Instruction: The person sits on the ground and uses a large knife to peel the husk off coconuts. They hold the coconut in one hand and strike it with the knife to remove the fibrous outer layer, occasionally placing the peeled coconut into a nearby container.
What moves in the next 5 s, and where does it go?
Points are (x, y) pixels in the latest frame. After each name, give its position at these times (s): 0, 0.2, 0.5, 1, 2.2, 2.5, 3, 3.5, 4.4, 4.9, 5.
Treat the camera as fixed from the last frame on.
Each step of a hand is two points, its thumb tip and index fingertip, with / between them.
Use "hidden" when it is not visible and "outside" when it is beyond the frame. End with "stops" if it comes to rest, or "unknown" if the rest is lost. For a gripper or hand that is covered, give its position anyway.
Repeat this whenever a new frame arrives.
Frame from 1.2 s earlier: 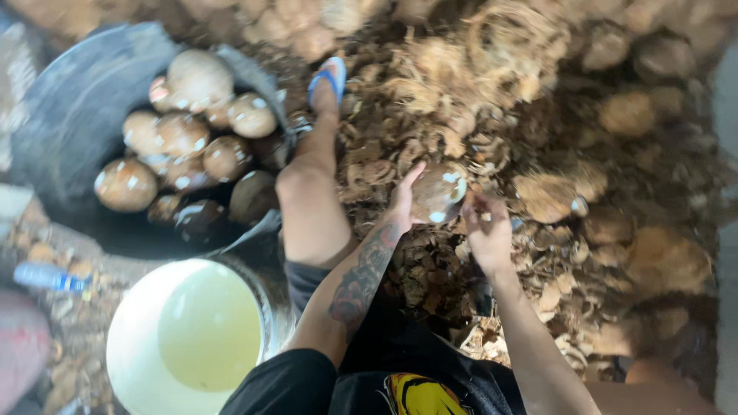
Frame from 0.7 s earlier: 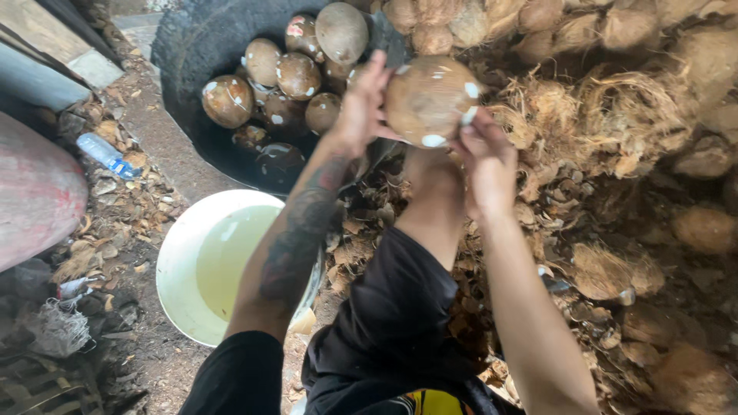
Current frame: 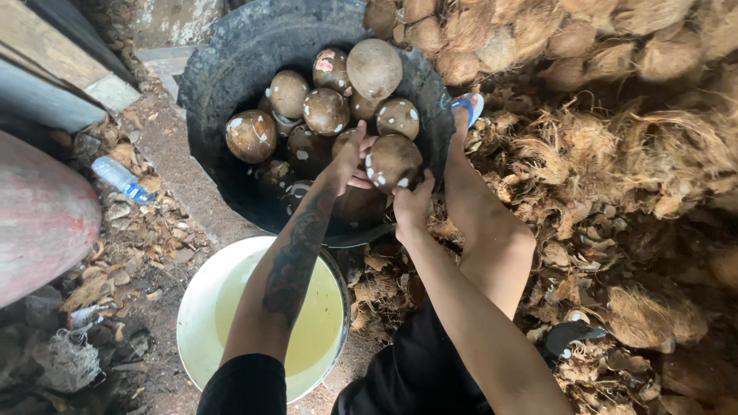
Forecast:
coconut with fibrous husk: (640, 317) (640, 317) (640, 317) (640, 317) (663, 335) (652, 332) (613, 349) (563, 337) (582, 360) (580, 342) (592, 359)
left hand: (363, 120)/(378, 138) (350, 123)/(377, 142) (337, 121)/(370, 139) (503, 55)/(503, 87) (639, 348)/(657, 304) (662, 316)/(632, 280) (583, 297)/(574, 292) (537, 279)/(546, 277) (579, 338)/(586, 312) (553, 291)/(556, 291) (564, 308)/(568, 300)
right hand: (393, 187)/(427, 169) (394, 190)/(421, 170) (413, 178)/(427, 153) (726, 257)/outside outside outside (590, 375)/(597, 361) (574, 359)/(575, 352) (589, 361)/(578, 356) (585, 346)/(576, 362) (600, 353)/(583, 364)

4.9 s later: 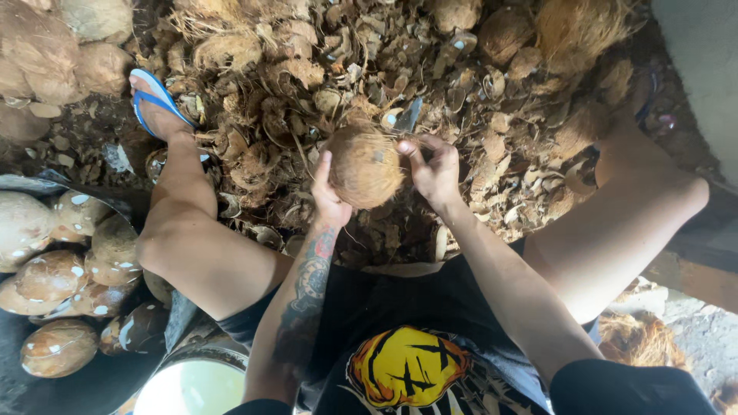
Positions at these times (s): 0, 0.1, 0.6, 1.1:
coconut with fibrous husk: (366, 166) (377, 171) (372, 180) (376, 193)
left hand: (327, 147)/(343, 133) (340, 153)/(348, 134) (339, 147)/(351, 141) (358, 162)/(377, 163)
right hand: (396, 144)/(405, 161) (407, 135)/(409, 156) (407, 162)/(406, 163) (484, 99)/(475, 106)

